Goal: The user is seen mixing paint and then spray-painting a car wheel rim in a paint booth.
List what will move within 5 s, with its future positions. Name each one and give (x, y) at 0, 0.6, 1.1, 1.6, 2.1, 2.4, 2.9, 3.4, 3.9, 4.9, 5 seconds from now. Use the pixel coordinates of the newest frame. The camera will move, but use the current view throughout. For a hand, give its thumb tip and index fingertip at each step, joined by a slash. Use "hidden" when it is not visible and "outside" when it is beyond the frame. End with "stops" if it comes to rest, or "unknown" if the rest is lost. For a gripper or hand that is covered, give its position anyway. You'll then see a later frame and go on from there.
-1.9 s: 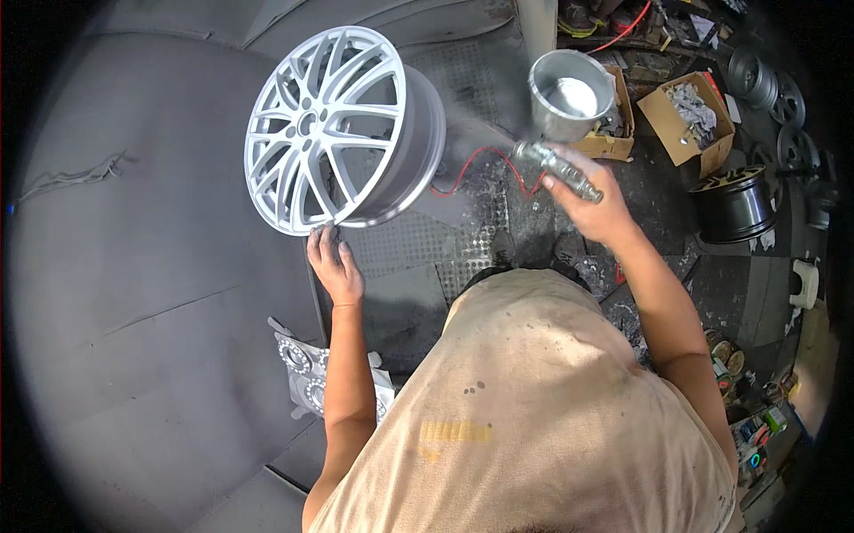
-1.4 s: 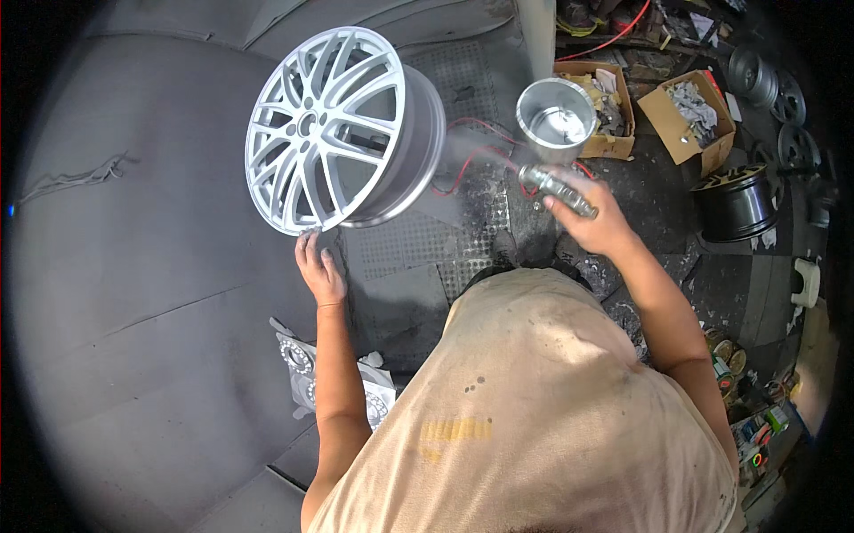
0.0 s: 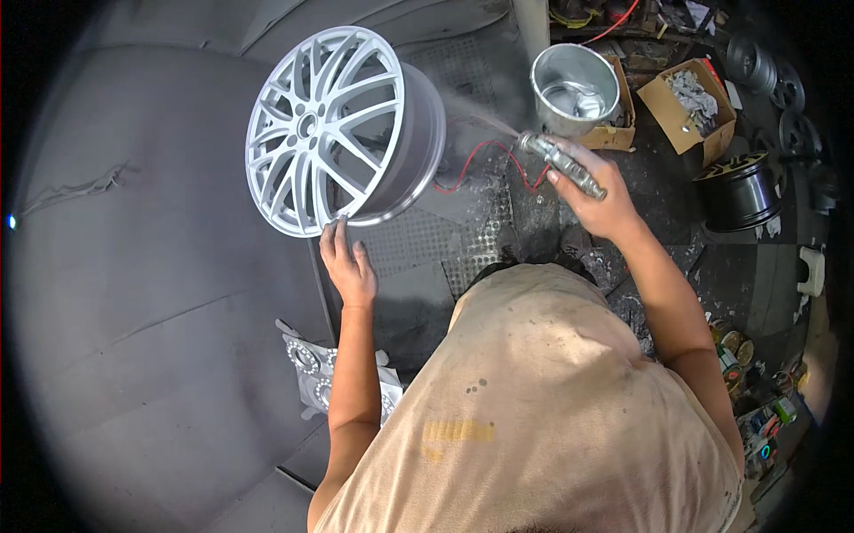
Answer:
silver multi-spoke wheel rim: (338, 132) (340, 131) (337, 134) (335, 142) (334, 143) (335, 142) (331, 148) (330, 145) (330, 141) (327, 148) (327, 148)
metal spray gun with paint cup: (568, 132) (567, 148) (537, 194) (533, 189) (562, 145) (521, 216) (564, 130) (535, 173) (529, 199) (622, 136) (625, 118)
left hand: (360, 241)/(344, 219) (344, 249)/(331, 226) (308, 250)/(302, 237) (366, 236)/(349, 216) (357, 251)/(342, 228) (340, 257)/(330, 236) (343, 257)/(331, 234) (346, 261)/(330, 241) (337, 262)/(327, 240) (487, 316)/(497, 314) (486, 310)/(492, 308)
right hand: (555, 177)/(548, 144) (561, 191)/(554, 161) (538, 253)/(516, 220) (532, 243)/(518, 211) (552, 187)/(548, 155) (530, 267)/(513, 235) (539, 179)/(536, 140) (528, 221)/(519, 188) (533, 246)/(518, 219) (614, 198)/(600, 156) (615, 172)/(601, 122)

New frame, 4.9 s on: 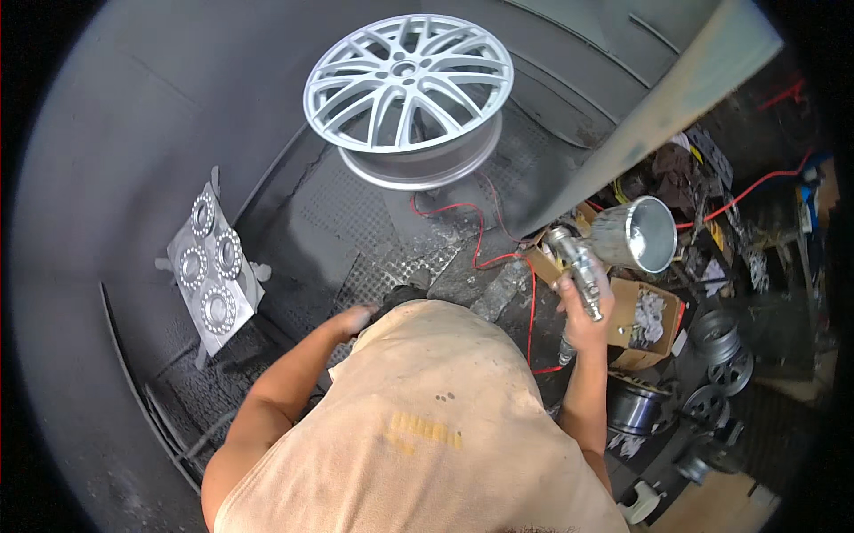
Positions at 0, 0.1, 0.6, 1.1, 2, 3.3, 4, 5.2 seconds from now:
metal spray gun with paint cup: (600, 253) (612, 244) (546, 213) (524, 94) (508, 170) (515, 220) (480, 56) (615, 83)
left hand: (378, 308)/(385, 315) (384, 302)/(386, 307) (428, 250)/(431, 247) (413, 194)/(420, 196) (510, 166)/(513, 107) (492, 205)/(504, 221) (430, 242)/(430, 250) (406, 194)/(416, 195)
right hand: (564, 283)/(575, 255) (579, 267)/(594, 237) (514, 244)/(524, 216) (489, 115)/(506, 100) (486, 216)/(486, 209) (496, 230)/(498, 213) (447, 90)/(448, 87) (587, 99)/(589, 101)

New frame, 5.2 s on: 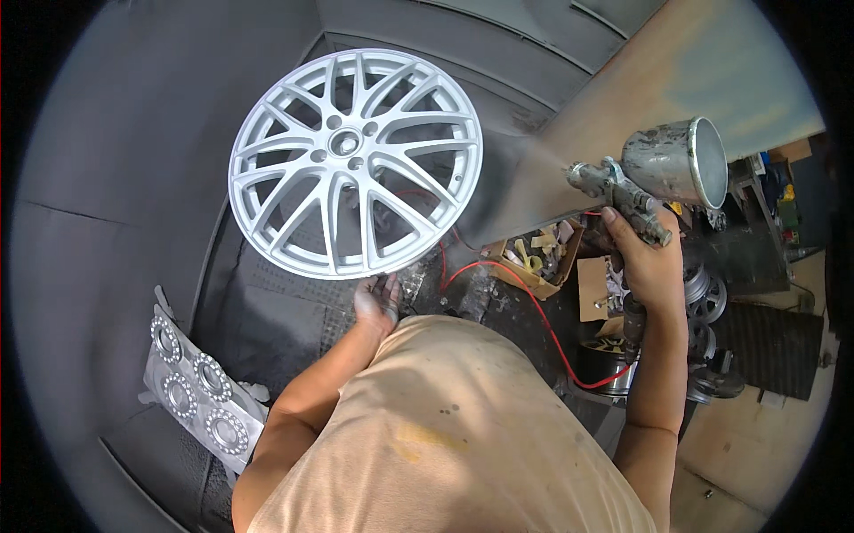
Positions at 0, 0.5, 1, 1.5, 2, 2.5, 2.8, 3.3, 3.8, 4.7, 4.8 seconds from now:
silver multi-spoke wheel rim: (355, 163) (351, 165) (340, 173) (339, 191) (331, 203) (332, 230) (326, 246) (309, 265) (285, 285) (260, 303) (257, 309)
metal spray gun with paint cup: (638, 187) (588, 163) (617, 182) (601, 285) (573, 364) (587, 405) (514, 470) (515, 492) (468, 493) (364, 500) (338, 502)
left hand: (371, 276)/(380, 270) (355, 275)/(367, 270) (302, 271)/(320, 267) (313, 298)/(331, 289) (284, 295)/(308, 289) (287, 329)/(313, 317) (303, 340)/(328, 328) (244, 351)/(260, 331) (276, 365)/(300, 353) (254, 370)/(275, 360) (267, 374)/(288, 366)
right hand: (606, 214)/(602, 204) (554, 212)/(554, 196) (576, 213)/(576, 201) (550, 322)/(557, 294) (519, 398)/(527, 364) (537, 419)/(553, 393) (470, 486)/(479, 454) (470, 494)/(484, 472) (427, 490)/(446, 472) (340, 496)/(349, 480) (321, 506)/(327, 486)

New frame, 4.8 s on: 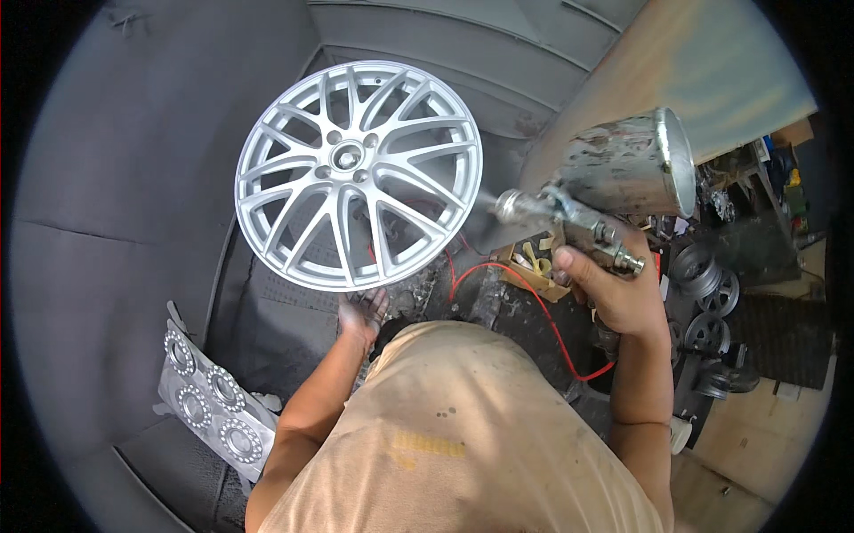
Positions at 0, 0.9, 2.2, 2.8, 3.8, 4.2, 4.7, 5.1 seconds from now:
silver multi-spoke wheel rim: (358, 173) (322, 205) (315, 216) (315, 205) (308, 203) (311, 206) stops
metal spray gun with paint cup: (594, 205) (471, 276) (440, 297) (395, 286) (400, 245) (393, 272) (395, 301) (421, 294)
left hand: (339, 285)/(365, 279) (272, 300)/(291, 288) (297, 316)/(312, 308) (318, 307)/(331, 302) (320, 301)/(330, 296) (320, 303)/(324, 293) (325, 306)/(331, 298) (315, 307)/(317, 299)
right hand: (559, 253)/(552, 228) (442, 329)/(447, 306) (421, 336)/(425, 308) (382, 336)/(382, 304) (380, 291)/(394, 274) (376, 308)/(392, 296) (378, 352)/(388, 329) (404, 340)/(414, 312)

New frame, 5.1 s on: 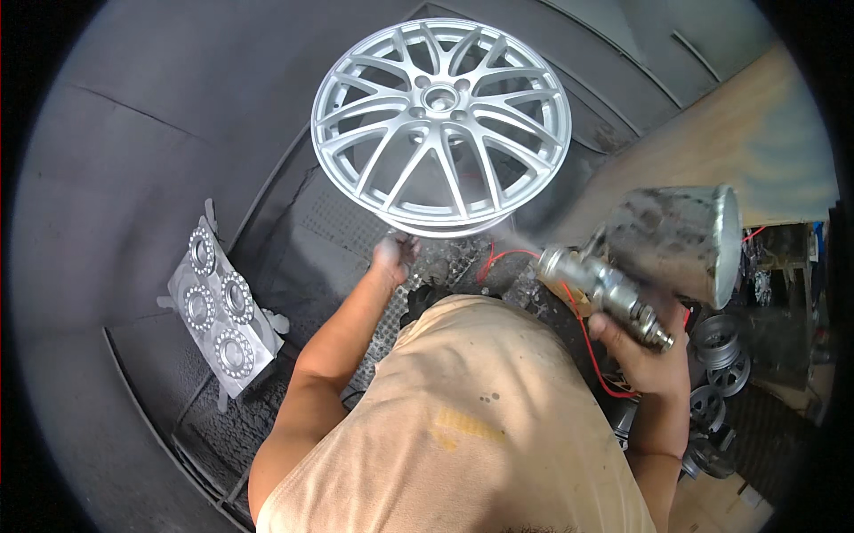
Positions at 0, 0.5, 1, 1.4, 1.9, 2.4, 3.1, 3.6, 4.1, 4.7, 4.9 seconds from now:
silver multi-spoke wheel rim: (440, 125) (442, 133) (445, 137) (446, 134) (447, 134) (452, 135) (472, 141) (483, 140) (492, 134) stops
metal spray gun with paint cup: (628, 272) (654, 273) (643, 290) (605, 325) (700, 287) (680, 261) (590, 236) (675, 115) (702, 94) (651, 17) (663, 27)
left hand: (403, 237)/(408, 229) (424, 256)/(430, 245) (436, 262)/(433, 246) (437, 261)/(444, 252) (407, 233)/(421, 231) (496, 282)/(506, 268) (429, 256)/(432, 246) (399, 230)/(411, 220) (383, 186)/(396, 182) (434, 246)/(447, 239) (447, 267)/(458, 261)
right hand: (591, 323)/(601, 290) (611, 313)/(621, 292) (599, 329)/(614, 302) (573, 380)/(573, 343) (672, 303)/(668, 302) (643, 306)/(648, 289) (559, 291)/(558, 270) (642, 137)/(639, 144) (671, 106)/(666, 113) (614, 43)/(610, 52) (627, 48)/(626, 61)

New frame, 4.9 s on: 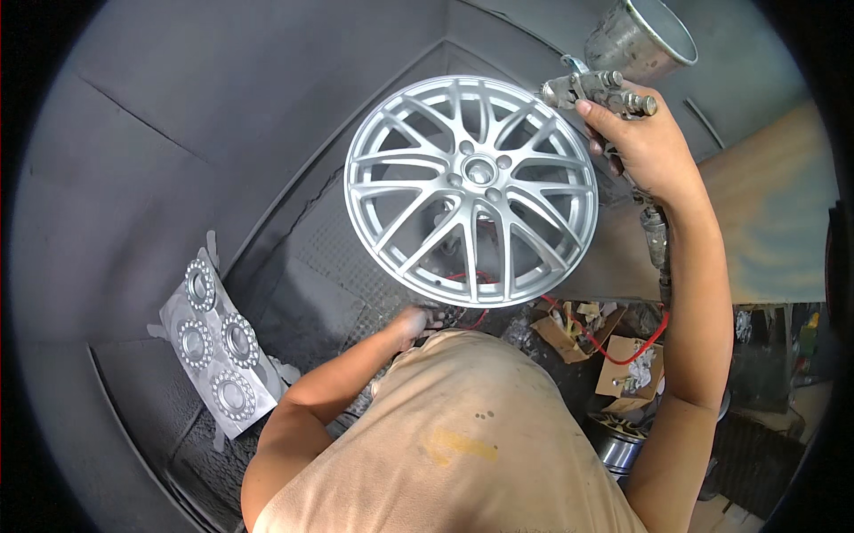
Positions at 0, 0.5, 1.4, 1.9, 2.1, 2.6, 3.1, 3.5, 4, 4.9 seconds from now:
silver multi-spoke wheel rim: (471, 189) (468, 192) (479, 190) (473, 189) (471, 189) (470, 187) (476, 185) (475, 186) (468, 174) (483, 168)
metal spray gun with paint cup: (615, 76) (659, 127) (606, 94) (629, 105) (634, 109) (668, 150) (603, 116) (636, 116) (736, 227) (686, 311)
left hand: (432, 319)/(442, 313) (386, 261)/(397, 262) (392, 262)/(403, 260) (446, 310)/(454, 308) (450, 330)/(456, 324) (385, 270)/(398, 266) (456, 317)/(463, 310) (401, 279)/(410, 275) (424, 260)/(435, 262) (513, 297)/(519, 290)
right hand: (581, 103)/(582, 116) (632, 148)/(626, 148) (572, 130)/(566, 132) (598, 128)/(595, 132) (602, 135)/(604, 140) (641, 176)/(637, 174) (579, 158)/(569, 158) (606, 139)/(600, 133) (714, 248)/(712, 245) (663, 360)/(660, 334)

